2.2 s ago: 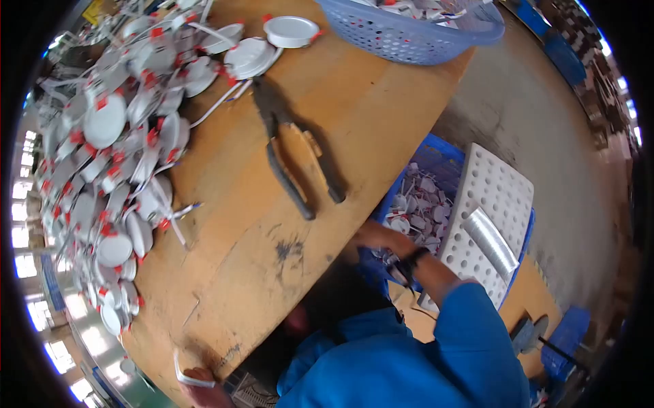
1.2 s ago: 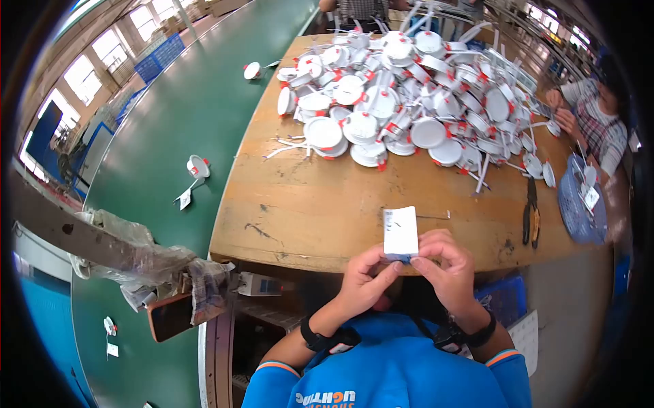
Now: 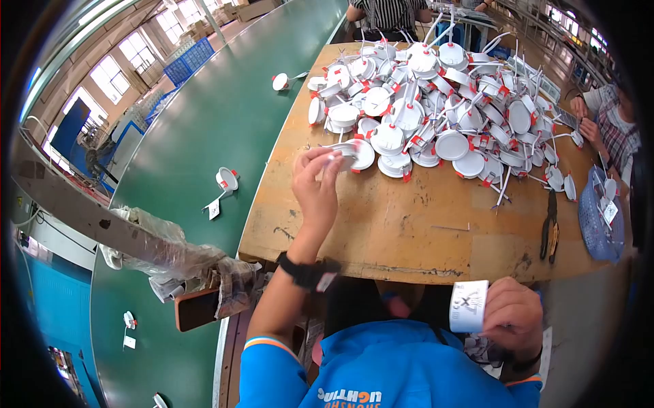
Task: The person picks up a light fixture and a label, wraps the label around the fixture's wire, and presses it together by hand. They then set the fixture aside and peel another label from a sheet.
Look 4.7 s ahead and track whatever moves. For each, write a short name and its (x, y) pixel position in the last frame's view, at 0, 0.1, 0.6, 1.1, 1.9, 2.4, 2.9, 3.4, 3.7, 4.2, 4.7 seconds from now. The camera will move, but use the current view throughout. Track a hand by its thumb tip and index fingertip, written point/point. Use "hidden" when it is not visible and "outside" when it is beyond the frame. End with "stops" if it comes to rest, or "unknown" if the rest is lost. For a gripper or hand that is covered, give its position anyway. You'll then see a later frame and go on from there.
silver printed label: (469, 306) (474, 321) (532, 279) (525, 251) (462, 265) (422, 269) (466, 309) (442, 291) (443, 296) (432, 326) (429, 320)
round white light fixture with red clips and wire: (343, 154) (345, 181) (406, 262) (397, 337) (418, 360) (420, 359) (406, 352) stops
left hand: (335, 157)/(337, 158) (346, 177)/(345, 176) (424, 216)/(427, 216) (423, 302)/(432, 292) (444, 332)/(452, 323) (439, 343)/(450, 332) (418, 318)/(424, 313) (426, 324)/(432, 321) (422, 321)/(427, 319) (420, 326)/(426, 323) (424, 335)/(429, 329)
right hand: (473, 335)/(483, 327) (483, 345)/(491, 336) (521, 265)/(513, 268) (518, 247)/(502, 250) (462, 270)/(460, 266) (439, 276)/(440, 274) (454, 307)/(450, 301) (450, 298)/(449, 297) (450, 303)/(449, 302) (447, 326)/(446, 321) (445, 319)/(447, 314)

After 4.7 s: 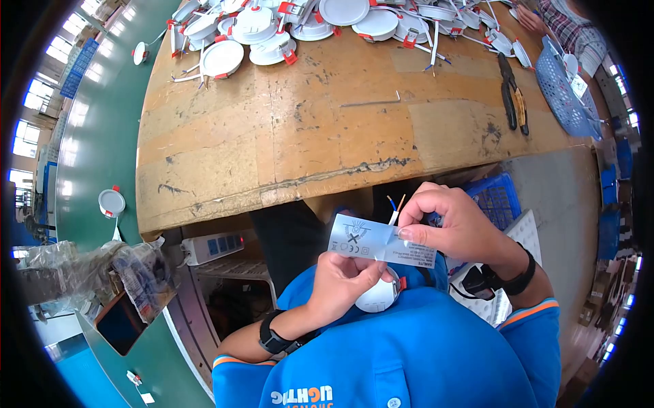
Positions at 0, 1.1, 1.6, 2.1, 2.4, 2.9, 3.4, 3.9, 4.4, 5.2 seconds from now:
silver printed label: (381, 243) (378, 242) (377, 244) (377, 244) (377, 244) (376, 244) (376, 241) (385, 247) (393, 226) (336, 159)
round white light fixture with red clips and wire: (376, 290) (374, 286) (372, 287) (373, 287) (373, 287) (372, 287) (372, 288) (373, 289) (374, 267) (343, 238)
left hand: (381, 265)/(387, 253) (374, 246)/(384, 245) (372, 246)/(382, 244) (372, 245)/(381, 244) (371, 245)/(383, 244) (371, 247)/(382, 244) (373, 249)/(382, 250) (375, 257)/(384, 255) (380, 261)/(365, 229) (315, 182)/(326, 159)

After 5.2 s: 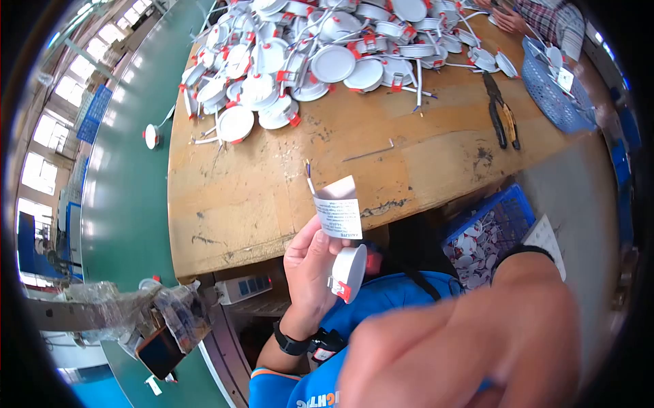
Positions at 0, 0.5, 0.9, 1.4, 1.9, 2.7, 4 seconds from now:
silver printed label: (338, 211) (353, 219) (347, 245) (355, 238) stops
round white light fixture with red clips and wire: (349, 273) (367, 274) (359, 295) (365, 287) stops
left hand: (323, 232)/(331, 211) (340, 238)/(344, 218) (332, 261)/(341, 243) (342, 254)/(350, 237) (335, 255)/(347, 240) (332, 252)/(349, 263) (332, 249)/(349, 262)
right hand: outside outside (382, 273)/(382, 260) (375, 256)/(372, 257) (375, 246)/(375, 250) (373, 243)/(374, 248) (372, 241)/(373, 246)

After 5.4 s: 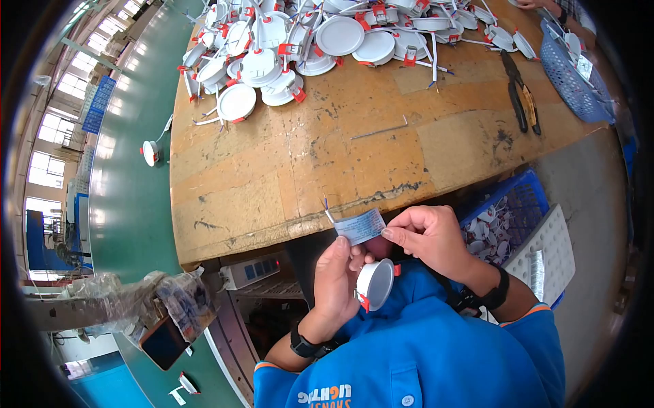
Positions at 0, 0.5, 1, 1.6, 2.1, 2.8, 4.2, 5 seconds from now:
silver printed label: (360, 226) (368, 225) (365, 230) (382, 200) (387, 205) (364, 194) (342, 143) (297, 143)
round white light fixture with red clips and wire: (375, 285) (379, 289) (379, 297) (310, 214) (315, 221) (312, 220) (356, 226) (317, 184)
left hand: (338, 237)/(356, 256) (341, 235)/(363, 252) (336, 239)/(357, 261) (365, 230)/(370, 209) (374, 237)/(386, 224) (356, 231)/(346, 220) (330, 160)/(352, 176) (324, 173)/(298, 163)
right hand: (387, 231)/(389, 231) (415, 225)/(415, 215) (413, 229)/(401, 221) (423, 226)/(416, 210) (415, 240)/(420, 228) (395, 225)/(402, 212) (369, 161)/(370, 154) (333, 156)/(328, 148)

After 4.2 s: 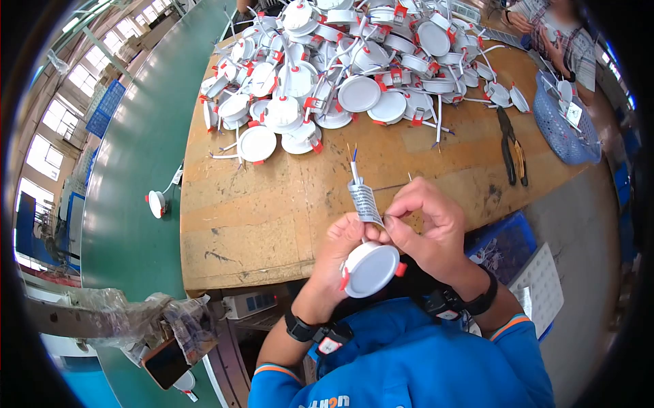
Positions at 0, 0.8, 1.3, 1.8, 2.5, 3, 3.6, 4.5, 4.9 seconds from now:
silver printed label: (365, 203) (328, 200) (330, 186) (336, 169) (339, 170) (346, 166) (351, 167) (346, 169) (342, 160)
round white light fixture with red clips and wire: (370, 270) (343, 236) (348, 231) (358, 221) (361, 221) (366, 223) (365, 220) (366, 227) (370, 212)
left hand: (352, 214)/(368, 229) (347, 226)/(326, 215) (336, 214)/(330, 207) (347, 198)/(343, 191) (337, 190)/(330, 188) (354, 189)/(347, 189) (351, 188)/(347, 190) (327, 188)/(328, 192) (319, 192)/(321, 190)
right hand: (388, 221)/(390, 216) (357, 214)/(357, 209) (353, 211)/(350, 202) (358, 199)/(355, 179) (361, 168)/(363, 163) (390, 178)/(380, 151) (363, 171)/(367, 165) (367, 152)/(366, 155) (378, 139)/(373, 141)

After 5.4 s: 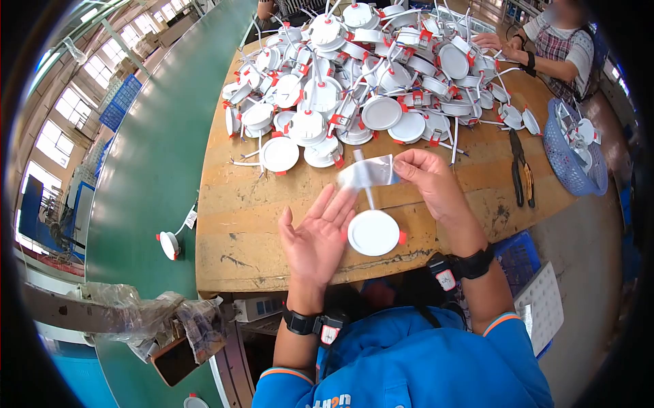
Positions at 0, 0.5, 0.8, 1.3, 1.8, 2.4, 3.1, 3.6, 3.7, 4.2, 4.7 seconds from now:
silver printed label: (368, 173) (392, 175) (396, 184) (380, 184) (382, 180) (383, 177) (354, 187) (377, 181) (394, 179) (402, 265) (396, 304)
round white light fixture with red clips and wire: (373, 233) (394, 229) (397, 235) (394, 232) (396, 232) (400, 229) (407, 218) (406, 263) (405, 273) (401, 318) (398, 341)
left hand: (300, 205)/(338, 187) (400, 219)/(381, 200) (403, 209)/(377, 200) (392, 212)/(386, 203) (356, 201)/(357, 203) (347, 204)/(351, 202) (361, 207)/(363, 202) (395, 215)/(394, 206) (407, 224)/(409, 208) (382, 300)/(394, 276) (390, 330)/(398, 326)
right hand: (396, 165)/(389, 164) (402, 177)/(399, 176) (410, 191)/(409, 187) (399, 199)/(398, 198) (414, 164)/(410, 167) (425, 151)/(420, 150) (432, 172)/(428, 160) (402, 214)/(398, 209) (407, 206)/(402, 205) (399, 307)/(386, 307) (399, 337)/(394, 329)

